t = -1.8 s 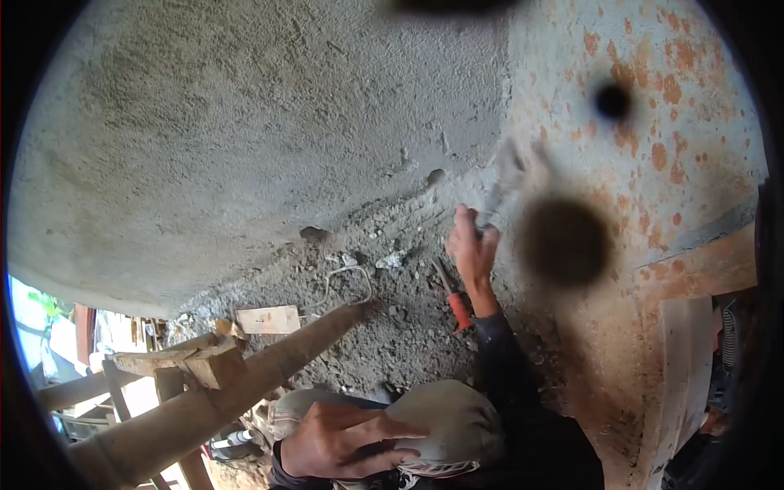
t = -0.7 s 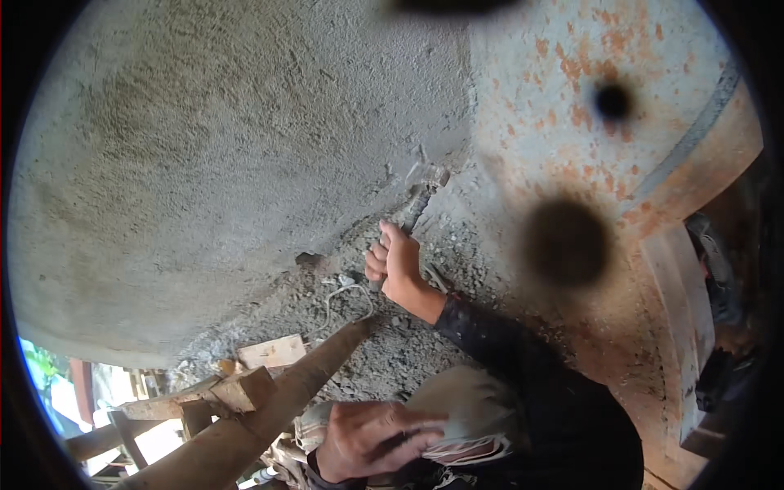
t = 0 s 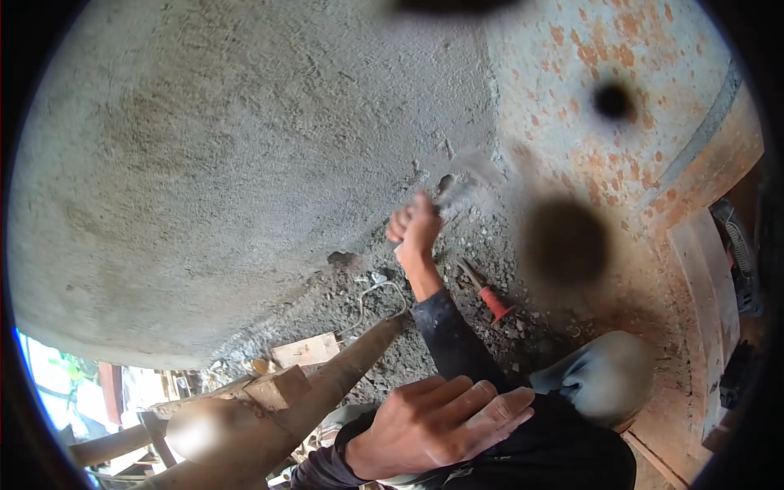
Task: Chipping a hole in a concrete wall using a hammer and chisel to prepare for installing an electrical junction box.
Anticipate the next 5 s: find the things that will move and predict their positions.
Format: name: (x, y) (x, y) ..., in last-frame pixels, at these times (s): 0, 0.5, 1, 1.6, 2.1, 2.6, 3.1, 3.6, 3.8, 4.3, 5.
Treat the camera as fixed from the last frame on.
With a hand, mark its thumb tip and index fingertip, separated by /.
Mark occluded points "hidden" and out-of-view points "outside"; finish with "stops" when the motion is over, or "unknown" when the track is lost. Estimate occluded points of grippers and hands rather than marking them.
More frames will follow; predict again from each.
gray chipping hammer: (456, 194) (423, 183) (512, 212) (420, 191) (500, 257) (406, 196) (498, 219) (495, 222) (508, 195) (512, 235) (504, 223)
left hand: (510, 407)/(517, 388) (488, 380)/(494, 360) (478, 377)/(484, 355) (478, 373)/(484, 352) (489, 387)/(494, 364) (486, 372)/(491, 353) (489, 375)/(492, 353) (505, 372)/(506, 350) (498, 376)/(503, 351) (506, 370)/(508, 348) (510, 371)/(513, 349)
right hand: (433, 181)/(428, 214) (416, 195)/(412, 220) (470, 195)/(453, 225) (405, 199)/(401, 231) (468, 211)/(443, 236) (391, 211)/(393, 235) (451, 211)/(436, 237) (429, 207)/(429, 230) (460, 196)/(453, 223) (445, 199)/(436, 225) (461, 188)/(451, 219)

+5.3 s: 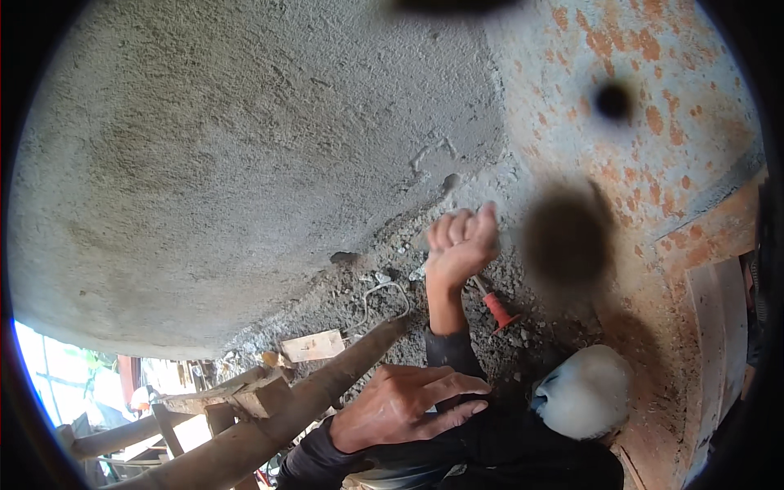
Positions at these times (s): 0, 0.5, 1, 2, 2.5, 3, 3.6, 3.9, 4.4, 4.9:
gray chipping hammer: (512, 235) (419, 190) (495, 207) (546, 273) (467, 191) (480, 208) (514, 271) (507, 238) (491, 231) (434, 218)
left hand: (478, 404)/(483, 384) (479, 395)/(483, 373) (472, 399)/(476, 378) (471, 419)/(478, 397) (474, 415)/(478, 396) (468, 415)/(473, 395) (454, 409)/(458, 388) (451, 413)/(455, 391) (461, 408)/(465, 388) (453, 406)/(458, 386)
right hand: (464, 201)/(453, 236) (426, 200)/(422, 228) (435, 200)/(436, 234) (487, 216)/(480, 227) (475, 207)/(479, 223) (454, 220)/(459, 245) (482, 231)/(469, 253) (459, 222)/(453, 248) (438, 226)/(437, 243) (415, 229)/(415, 251)

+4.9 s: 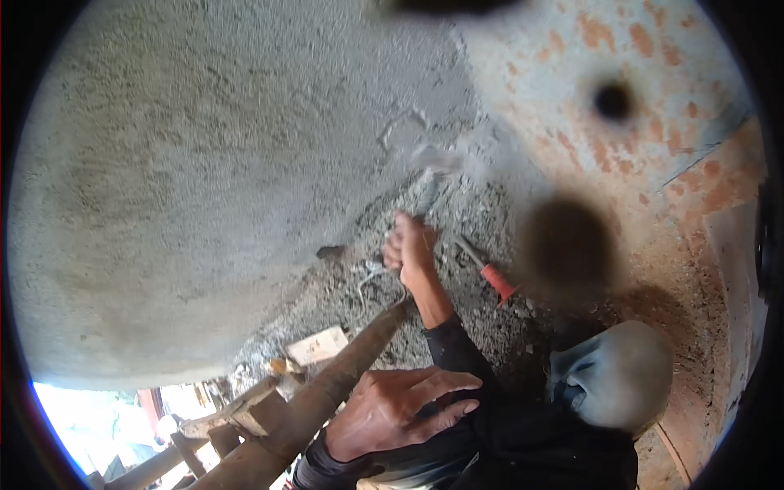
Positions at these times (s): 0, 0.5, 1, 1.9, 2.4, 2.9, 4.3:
gray chipping hammer: (428, 190) (505, 241) (417, 197) (502, 200) (465, 186) (460, 179) (425, 190)
left hand: (471, 405)/(474, 382) (475, 417)/(478, 392) (483, 406)/(485, 382) (481, 403)/(483, 375) (491, 397)/(491, 372) (482, 396)/(483, 374) (488, 405)/(489, 379)
right hand: (408, 205)/(412, 228) (461, 209)/(448, 235) (410, 212)/(411, 230) (462, 195)/(454, 223) (429, 190)/(428, 212) (436, 187)/(438, 216) (404, 205)/(412, 232)

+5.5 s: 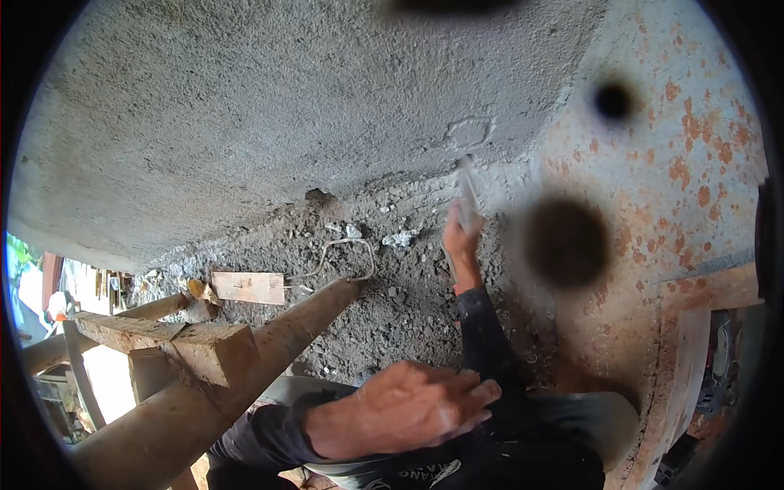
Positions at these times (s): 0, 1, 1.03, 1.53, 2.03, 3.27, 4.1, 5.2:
gray chipping hammer: (467, 196) (510, 280) (512, 284) (466, 181) (467, 184) (522, 277) (482, 228) (550, 214)
left hand: (480, 409)/(489, 384) (467, 410)/(473, 384) (465, 410)/(471, 384) (472, 405)/(479, 380) (471, 403)/(479, 376) (475, 400)/(483, 374) (479, 394)/(487, 367) (470, 406)/(479, 378)
right hand: (455, 200)/(451, 221) (468, 218)/(453, 228) (479, 225)/(459, 232) (460, 187)/(451, 202) (443, 192)/(437, 213) (457, 199)/(446, 212) (464, 195)/(457, 217) (522, 193)/(500, 215)

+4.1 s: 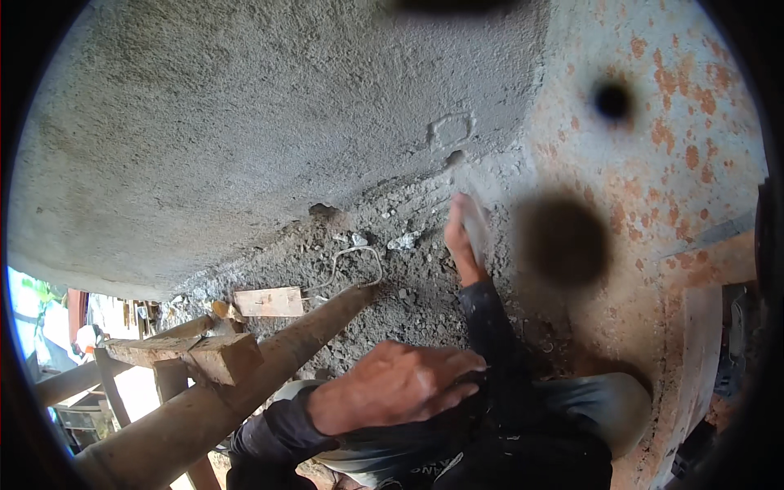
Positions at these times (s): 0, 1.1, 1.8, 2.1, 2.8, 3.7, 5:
gray chipping hammer: (475, 223) (537, 201) (488, 174) (478, 170) (526, 266) (483, 175) (477, 178)
right hand: (453, 194)/(450, 215) (505, 184)/(489, 209) (474, 183)/(471, 207) (473, 183)/(474, 199) (488, 186)/(476, 207) (480, 187)/(474, 201) (475, 183)/(471, 206)

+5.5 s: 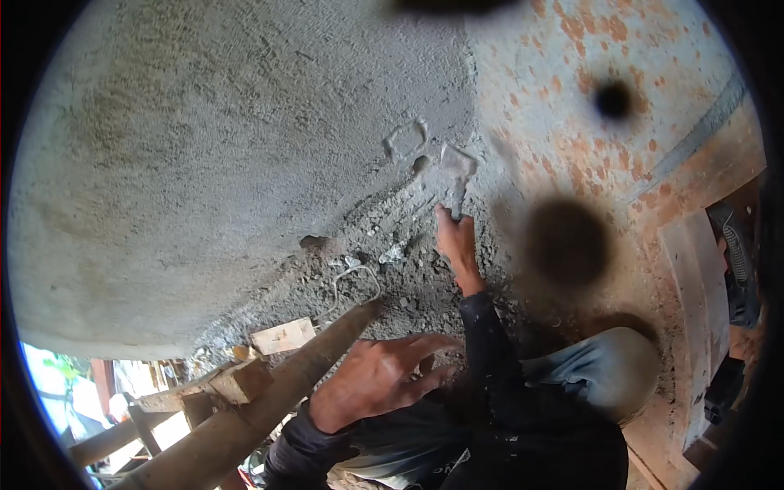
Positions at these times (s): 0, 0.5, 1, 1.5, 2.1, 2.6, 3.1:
gray chipping hammer: (458, 190) (448, 197) (504, 240) (418, 192) (483, 201) (440, 198) (463, 221)
left hand: (450, 369)/(454, 344) (428, 371)/(430, 348) (442, 372)/(446, 349) (443, 358)/(449, 330) (442, 371)/(445, 346) (435, 377)/(415, 376) (430, 369)/(429, 362)
right hand: (441, 203)/(445, 228) (428, 201)/(425, 225) (492, 222)/(459, 220) (434, 199)/(410, 218) (453, 197)/(423, 209) (452, 205)/(424, 221) (430, 205)/(404, 225)

